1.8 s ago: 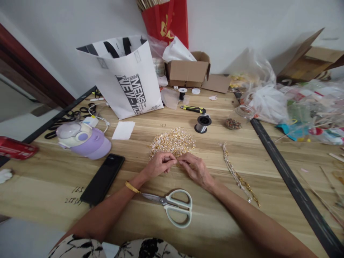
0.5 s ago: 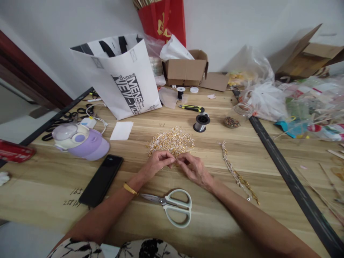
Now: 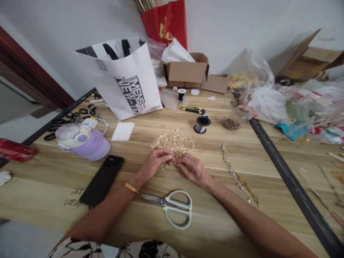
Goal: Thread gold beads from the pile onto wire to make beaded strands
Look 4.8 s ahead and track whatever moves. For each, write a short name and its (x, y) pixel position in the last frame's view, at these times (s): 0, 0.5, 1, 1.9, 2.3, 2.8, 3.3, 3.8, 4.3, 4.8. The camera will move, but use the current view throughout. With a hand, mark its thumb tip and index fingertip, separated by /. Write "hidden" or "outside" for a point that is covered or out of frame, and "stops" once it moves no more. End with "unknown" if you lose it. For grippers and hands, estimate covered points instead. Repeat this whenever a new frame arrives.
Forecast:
thin wire with gold beads: (174, 160) (175, 160) (175, 161) (176, 164) (176, 164) (176, 164) (177, 165) (179, 166) (176, 163) (176, 164)
left hand: (173, 157)/(174, 157) (174, 159)/(174, 157) (176, 160)/(176, 161) (178, 164)/(176, 155) (179, 165)/(177, 157) (178, 164)/(176, 165) (177, 167)/(177, 169) (180, 170)/(179, 171) (179, 162)/(176, 164) (179, 162)/(177, 166)
right hand: (179, 165)/(177, 167) (179, 166)/(176, 166) (181, 164)/(176, 165) (179, 165)/(175, 158) (179, 166)/(176, 166) (181, 164)/(178, 163) (181, 165)/(178, 163) (182, 163)/(178, 162) (179, 166)/(176, 164) (180, 166)/(176, 165)

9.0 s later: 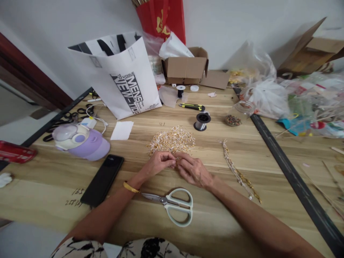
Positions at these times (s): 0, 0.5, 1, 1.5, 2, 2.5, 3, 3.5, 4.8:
right hand: (180, 168)/(175, 166) (179, 168)/(174, 166) (179, 165)/(176, 163) (179, 163)/(176, 165) stops

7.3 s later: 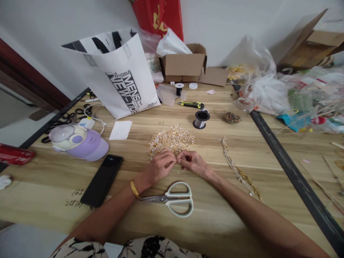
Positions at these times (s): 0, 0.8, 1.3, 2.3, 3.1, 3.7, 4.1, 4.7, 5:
thin wire with gold beads: (176, 162) (176, 161) (176, 161) (177, 161) (176, 160) (177, 160) (175, 158) (172, 155) (171, 154)
left hand: (176, 161)/(176, 166) (174, 160)/(175, 161) (174, 160)/(176, 161) (176, 160)/(176, 163) (176, 159)/(176, 164) (175, 160)/(175, 163) (173, 157)/(174, 160) (174, 153)/(171, 156) (173, 152)/(169, 155)

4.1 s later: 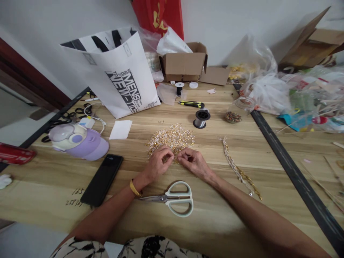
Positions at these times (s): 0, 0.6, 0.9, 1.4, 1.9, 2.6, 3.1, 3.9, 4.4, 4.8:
thin wire with gold beads: (175, 158) (172, 155) (171, 154) (170, 155) (169, 154) (173, 158) stops
left hand: (173, 157)/(174, 160) (174, 152)/(170, 155) (173, 151)/(169, 154) (171, 153)/(168, 155) (170, 152)/(167, 155) (173, 157)/(172, 160) (173, 158)/(173, 161) (174, 154)/(176, 159) (175, 158)/(175, 162) (174, 156)/(175, 162)
right hand: (178, 159)/(179, 161) (179, 157)/(180, 161) (180, 156)/(180, 160) (179, 158)/(179, 161) (191, 155)/(184, 146) (177, 162)/(174, 161) (179, 162)/(175, 165) (180, 159)/(177, 161) stops

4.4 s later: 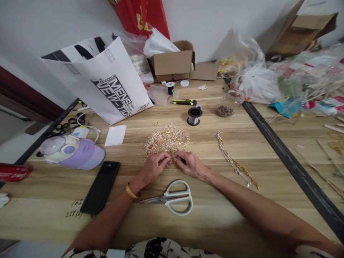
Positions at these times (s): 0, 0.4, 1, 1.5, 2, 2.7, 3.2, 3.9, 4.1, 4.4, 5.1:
white-handled scissors: (169, 199) (169, 199) (169, 199) (169, 199) (169, 199) (169, 199) (169, 199) (169, 199) (169, 199) (169, 199) (197, 202)
thin wire with gold beads: (171, 158) (170, 157) (172, 160) (171, 160) (170, 157) (165, 161) (169, 162) (167, 166) (168, 167) (168, 168) (162, 162)
left hand: (171, 159)/(171, 163) (169, 156)/(171, 162) (171, 160)/(172, 164) (169, 159)/(169, 164) (169, 158)/(170, 162) (161, 163)/(164, 165) (166, 164)/(169, 165) (167, 167)/(167, 170) (168, 167)/(168, 169) (168, 168)/(168, 170) (163, 163)/(163, 162)
right hand: (175, 160)/(172, 162) (175, 160)/(173, 162) (175, 159)/(174, 162) (175, 161)/(172, 164) (176, 158)/(173, 160) (186, 155)/(184, 157) (197, 157)/(195, 158) (207, 175)/(204, 173) (213, 192)/(212, 188) (186, 207)/(177, 202) (206, 215)/(188, 194)

